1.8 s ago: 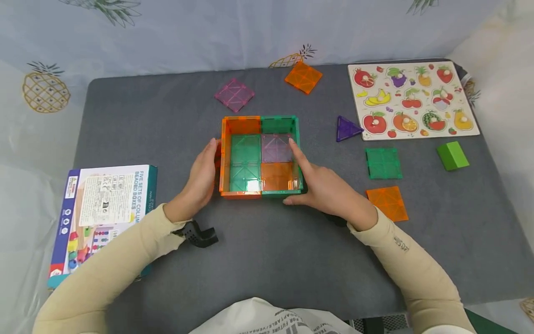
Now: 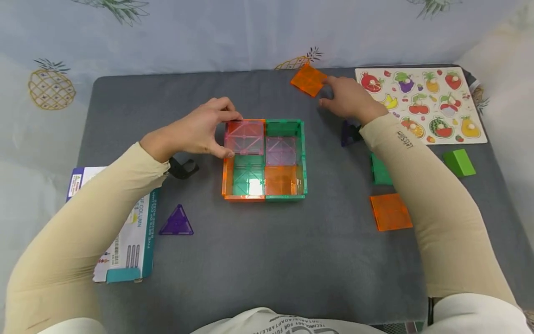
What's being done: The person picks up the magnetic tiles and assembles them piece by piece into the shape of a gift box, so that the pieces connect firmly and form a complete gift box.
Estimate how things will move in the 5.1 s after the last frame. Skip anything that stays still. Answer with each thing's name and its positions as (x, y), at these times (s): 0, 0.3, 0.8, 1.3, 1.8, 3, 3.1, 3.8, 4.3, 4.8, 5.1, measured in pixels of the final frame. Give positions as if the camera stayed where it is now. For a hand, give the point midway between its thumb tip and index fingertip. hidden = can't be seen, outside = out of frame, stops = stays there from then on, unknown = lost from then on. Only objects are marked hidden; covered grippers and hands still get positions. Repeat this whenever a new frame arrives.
orange square tile: (309, 80) (309, 80) (307, 80) (293, 99) (284, 132) stops
orange square tile: (391, 212) (391, 212) (391, 212) (391, 212) (391, 212) (391, 212) (391, 212) (382, 226) (295, 252) (272, 253) (249, 209)
left hand: (238, 137) (240, 137) (239, 135) (241, 134) (239, 133) (197, 167) (196, 184) (231, 241) (284, 257) (280, 258) (258, 217)
right hand: (323, 88) (317, 82) (310, 83) (299, 100) (292, 137) (370, 158) (375, 174) (373, 224) (298, 246) (356, 184) (380, 171)

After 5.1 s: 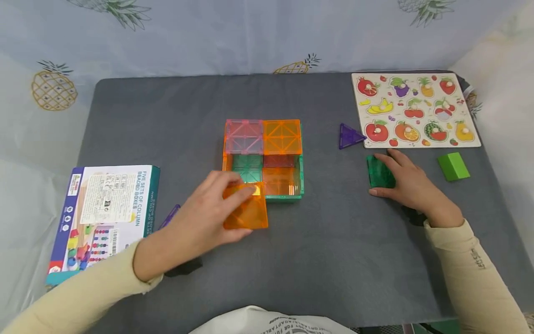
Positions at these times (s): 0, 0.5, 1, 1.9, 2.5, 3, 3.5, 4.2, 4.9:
magnetic tile box: (264, 161) (264, 161) (264, 161) (264, 161) (266, 151) stops
orange square tile: (282, 136) (282, 136) (282, 136) (282, 136) (283, 127) stops
orange square tile: (245, 205) (233, 170) (243, 177) (245, 174) (248, 166) stops
green square tile: (385, 171) (382, 177) (336, 172) (284, 175) (286, 164) (288, 159) stops
purple triangle tile: (172, 215) (172, 215) (172, 215) (172, 215) (172, 215) (177, 222) (181, 226) (214, 152) (245, 141)
purple triangle tile: (349, 136) (349, 136) (349, 136) (349, 136) (349, 136) (347, 136) (345, 136) (336, 139) (317, 129)
left hand: (254, 216) (239, 177) (249, 183) (248, 177) (237, 170) (213, 186) (186, 222) (225, 142) (254, 131)
right hand: (375, 173) (373, 180) (326, 178) (278, 184) (287, 170) (317, 145) (342, 136) (337, 139) (319, 131)

